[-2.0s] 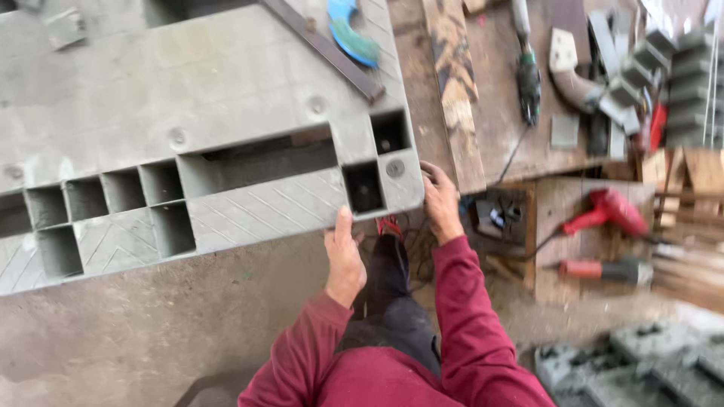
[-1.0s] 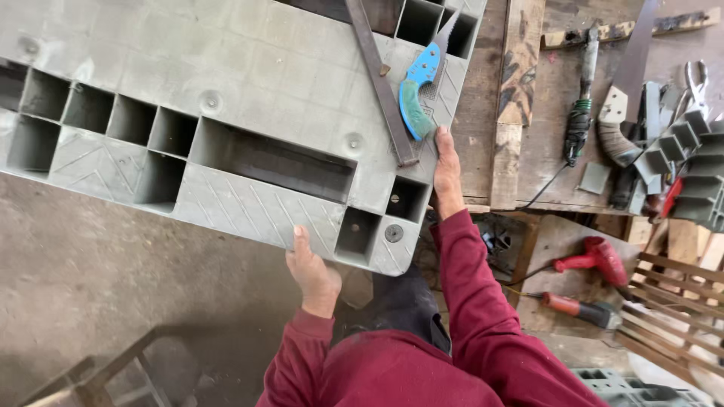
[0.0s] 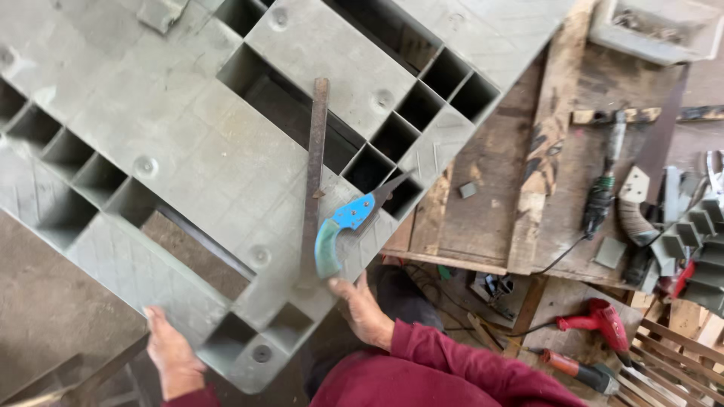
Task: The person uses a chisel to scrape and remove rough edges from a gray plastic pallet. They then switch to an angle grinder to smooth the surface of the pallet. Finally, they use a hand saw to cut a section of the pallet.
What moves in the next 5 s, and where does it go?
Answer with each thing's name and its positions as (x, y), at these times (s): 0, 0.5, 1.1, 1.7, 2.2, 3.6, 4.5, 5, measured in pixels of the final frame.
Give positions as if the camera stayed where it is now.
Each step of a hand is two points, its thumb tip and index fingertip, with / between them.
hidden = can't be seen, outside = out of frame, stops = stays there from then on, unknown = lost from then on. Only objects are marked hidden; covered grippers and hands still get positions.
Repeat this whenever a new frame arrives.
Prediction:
gray plastic pallet: (243, 130) (295, 144) (264, 152) (268, 146) (269, 106) (300, 95) (284, 155) (284, 155)
rusty flat metal bar: (315, 181) (315, 181) (315, 181) (315, 181) (315, 181) (315, 181) (179, 138) (389, 127)
left hand: (147, 306)/(165, 307) (52, 247)/(71, 262) (147, 207)/(104, 202) (246, 129)/(240, 123) (256, 92)/(259, 102) (272, 60)/(275, 77) (215, 127)/(213, 96) (360, 124)/(356, 101)
right hand: (334, 282)/(346, 258) (229, 321)/(232, 323) (310, 149)/(327, 126) (292, 106)/(312, 118) (302, 95)/(307, 111) (323, 93)/(314, 100) (310, 183)/(305, 169) (332, 197)/(342, 171)

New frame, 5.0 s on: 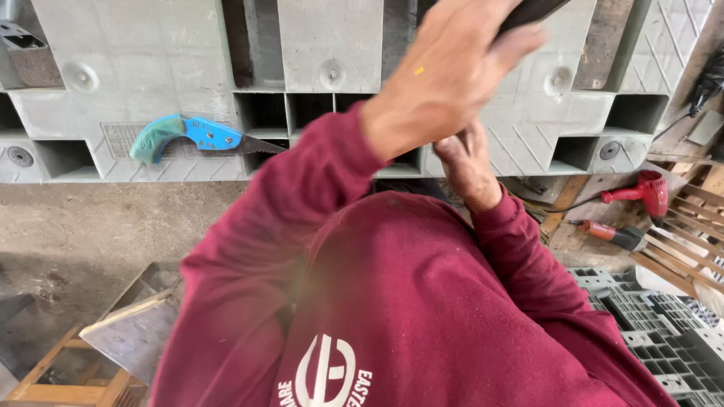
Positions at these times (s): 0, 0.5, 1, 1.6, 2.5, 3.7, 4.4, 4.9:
rusty flat metal bar: (526, 14) (555, 37) (640, 49) (707, 100) hidden hidden hidden hidden
blue-handled hand saw: (204, 135) (204, 135) (204, 135) (204, 135) (204, 135) (173, 104) (194, 73) (194, 73)
left hand: (535, 35)/outside (367, 120)/(356, 118) (505, 119)/(507, 99) outside outside (217, 93)/(168, 81) (302, 96)/(266, 68) (307, 84)/(261, 64)
right hand: (439, 134)/(441, 89) (549, 73)/(583, 33) (645, 94)/(690, 74) (713, 152)/outside outside (381, 159)/(378, 154) (385, 169)/(384, 166) (387, 166)/(388, 161)

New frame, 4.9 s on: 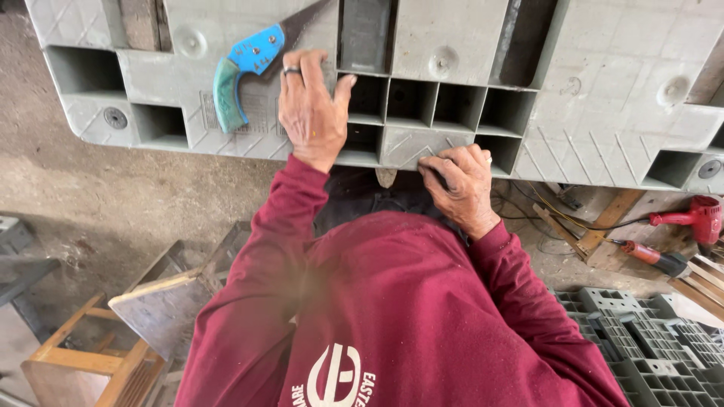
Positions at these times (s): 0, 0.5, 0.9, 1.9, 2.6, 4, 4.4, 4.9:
blue-handled hand saw: (257, 54) (257, 54) (254, 54) (505, 95) outside outside hidden hidden
green-handled soldering iron with flat blade: (715, 125) (715, 125) (715, 125) (715, 125) (715, 125) (531, 205) (458, 167) (376, 192)
left hand: (358, 78)/(320, 54) (369, 77)/(357, 53) (287, 78)/(234, 33) (491, 148)/(484, 111) (671, 247)/(702, 205) (676, 229)/(675, 216) (451, 150)/(453, 143) (325, 13)/outside
right hand: (422, 166)/(424, 161) (426, 159)/(429, 151) (441, 141)/(445, 136) (468, 167)/(491, 127) (647, 229)/(686, 224) (628, 251)/(650, 242) (498, 238)/(508, 206) (404, 246)/(408, 199)

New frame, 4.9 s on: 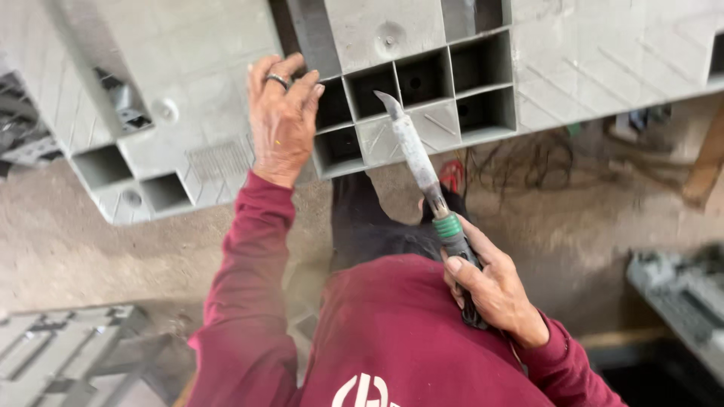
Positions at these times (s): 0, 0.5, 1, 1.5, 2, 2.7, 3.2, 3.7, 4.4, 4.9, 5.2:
green-handled soldering iron with flat blade: (436, 206) (401, 204) (397, 200) (398, 205) (396, 203) (386, 205) (374, 204) (364, 215) (298, 171) (310, 164) (379, 197)
left hand: (319, 90)/(314, 76) (347, 102)/(339, 99) (346, 108)/(349, 97) (350, 112)/(353, 99) (346, 109)/(348, 96) (347, 115)/(345, 104) (344, 116)/(344, 106) (335, 119)/(337, 109) (307, 107)/(317, 94) (306, 105)/(315, 85) (308, 103)/(317, 79)
right hand: (451, 262)/(445, 214) (414, 266)/(414, 228) (417, 252)/(394, 232) (413, 253)/(391, 233) (413, 254)/(390, 233) (411, 255)/(386, 233) (409, 251)/(384, 228) (407, 255)/(389, 234) (417, 250)/(421, 195) (413, 257)/(426, 207) (408, 272)/(419, 254)

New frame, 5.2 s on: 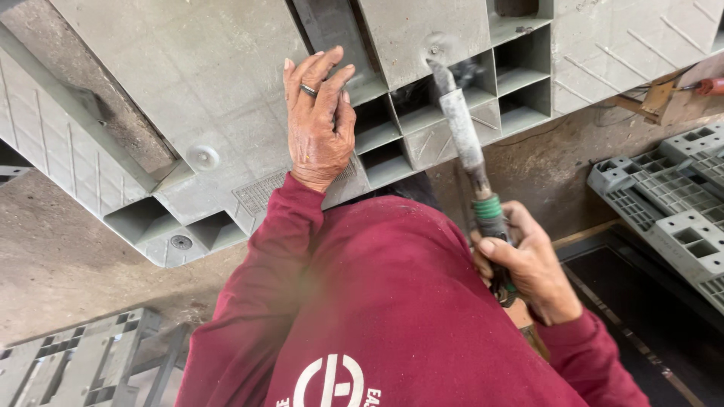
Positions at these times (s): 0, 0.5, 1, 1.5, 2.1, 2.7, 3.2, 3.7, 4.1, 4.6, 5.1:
green-handled soldering iron with flat blade: (481, 187) (446, 197) (444, 191) (481, 185) (474, 185) (464, 161) (453, 209) (440, 191) stops
left hand: (342, 98)/(350, 71) (348, 99)/(360, 73) (350, 97)/(361, 74) (354, 97)/(367, 78) (346, 89)/(361, 59) (337, 80)/(349, 45) (345, 70)/(372, 67) (357, 87)/(372, 94) stops
right hand: (487, 241)/(487, 221) (458, 231)/(444, 228) (457, 222)/(444, 221) (493, 232)/(511, 184) (485, 235)/(501, 185) (466, 221)/(479, 166) (461, 252)/(466, 209) (459, 228)/(446, 194) stops

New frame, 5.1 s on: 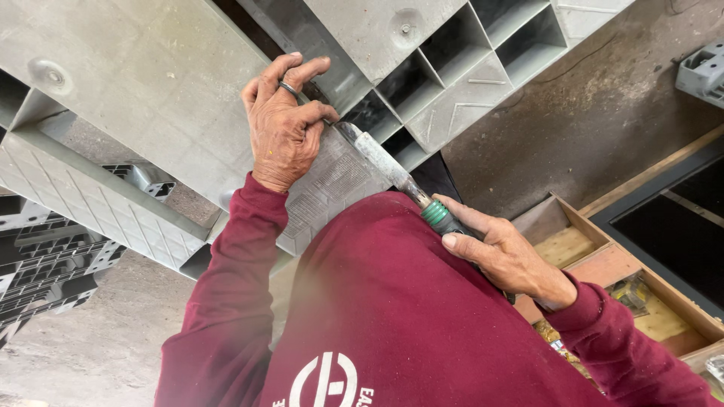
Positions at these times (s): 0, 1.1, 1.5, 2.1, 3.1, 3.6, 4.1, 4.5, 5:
green-handled soldering iron with flat blade: (428, 205) (425, 203) (421, 204) (421, 203) (411, 200) (439, 196) (437, 191) (427, 191) (419, 186)
left hand: (322, 121)/(334, 124) (317, 124)/(330, 127) (312, 121)/(327, 122) (311, 115)/(326, 119) (298, 111)/(316, 99) (284, 98)/(300, 83) (281, 96)/(297, 83) (280, 99)/(296, 84) (287, 105)/(297, 89)
right hand: (448, 239)/(434, 200) (447, 238)/(435, 202) (442, 238)/(430, 201) (436, 240)/(428, 197) (436, 255)/(427, 196) (465, 225)/(449, 197) (459, 227)/(451, 186) (455, 240)/(443, 187) (450, 240)/(435, 180)

